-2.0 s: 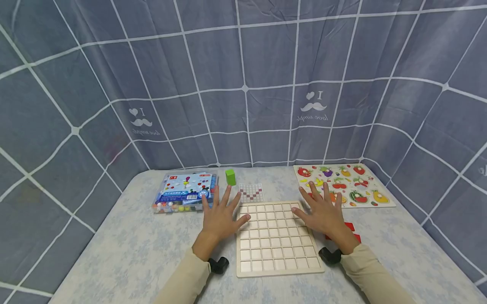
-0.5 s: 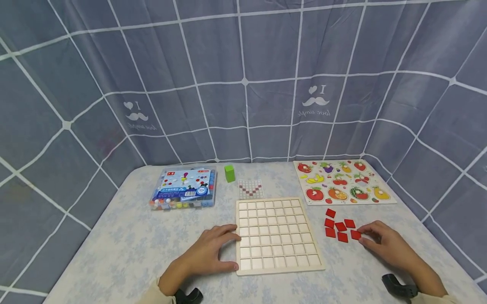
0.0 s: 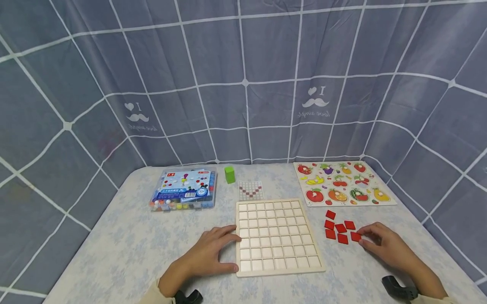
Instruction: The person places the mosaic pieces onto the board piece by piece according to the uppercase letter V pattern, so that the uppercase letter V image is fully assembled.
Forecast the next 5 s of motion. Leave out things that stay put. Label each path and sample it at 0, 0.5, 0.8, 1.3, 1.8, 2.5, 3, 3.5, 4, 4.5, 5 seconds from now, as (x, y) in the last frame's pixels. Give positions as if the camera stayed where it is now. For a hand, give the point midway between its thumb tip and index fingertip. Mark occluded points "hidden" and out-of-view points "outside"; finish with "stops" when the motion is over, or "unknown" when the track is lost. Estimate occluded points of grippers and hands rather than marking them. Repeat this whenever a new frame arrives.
red square mosaic tile: (355, 237) (355, 237) (355, 237) (356, 236) (335, 220) (256, 221) (245, 223) stops
right hand: (356, 239) (356, 240) (355, 241) (357, 240) (334, 225) (255, 221) (245, 225) stops

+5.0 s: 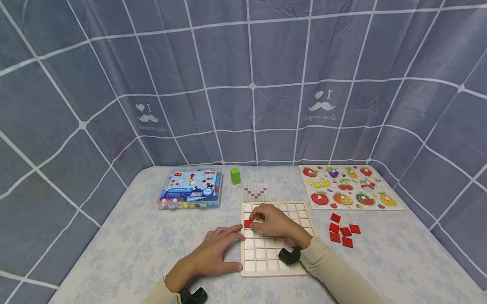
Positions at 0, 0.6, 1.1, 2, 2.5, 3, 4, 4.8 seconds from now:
red square mosaic tile: (355, 229) (355, 229) (355, 229) (355, 228) (355, 229) (357, 226) (273, 220) (259, 231)
right hand: (249, 224) (308, 224) (356, 228) (353, 231) (354, 232) (356, 229) (272, 221) (257, 233)

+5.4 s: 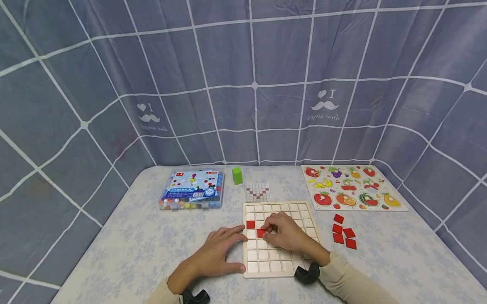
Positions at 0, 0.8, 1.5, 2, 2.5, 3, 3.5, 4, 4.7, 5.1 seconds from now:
red square mosaic tile: (339, 219) (339, 219) (339, 219) (339, 219) (339, 219) (338, 219) (338, 219) (338, 219) (341, 217) (322, 215)
right hand: (261, 235) (260, 236) (260, 236) (284, 213) (339, 221) (338, 222) (338, 223) (339, 223) (340, 221) (321, 217)

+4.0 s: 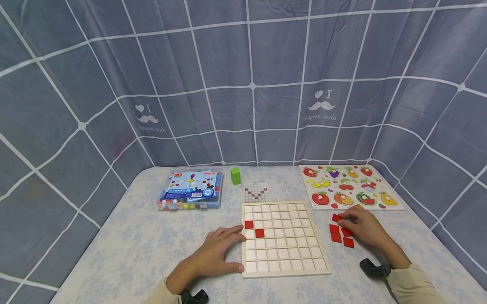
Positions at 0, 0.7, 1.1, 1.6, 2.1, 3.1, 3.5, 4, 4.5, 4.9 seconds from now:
red square mosaic tile: (336, 218) (338, 216) (320, 214) (280, 230) (271, 243) stops
right hand: (337, 222) (338, 220) (319, 216) (279, 232) (270, 245) stops

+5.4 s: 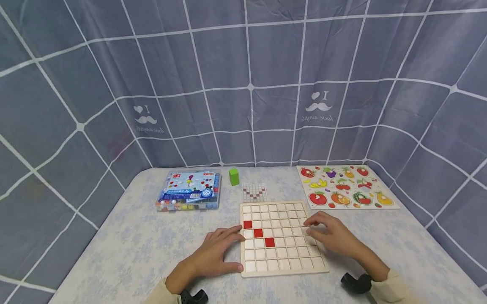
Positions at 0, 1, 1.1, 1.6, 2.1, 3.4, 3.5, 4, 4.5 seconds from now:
red square mosaic tile: (344, 231) (344, 230) (345, 231) (346, 231) (346, 230) (346, 231) (346, 231) (347, 224) (321, 224)
right hand: (303, 230) (346, 233) (346, 234) (347, 234) (347, 233) (347, 234) (347, 234) (346, 227) (321, 227)

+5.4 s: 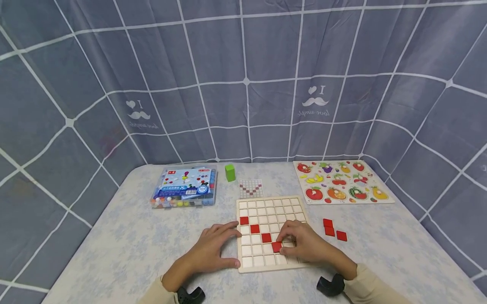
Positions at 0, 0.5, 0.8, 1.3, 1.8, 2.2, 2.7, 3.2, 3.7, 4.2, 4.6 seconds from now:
right hand: (276, 249) (279, 251) (279, 250) (278, 250) (278, 248) (287, 247) (339, 230) (346, 236) (342, 240) stops

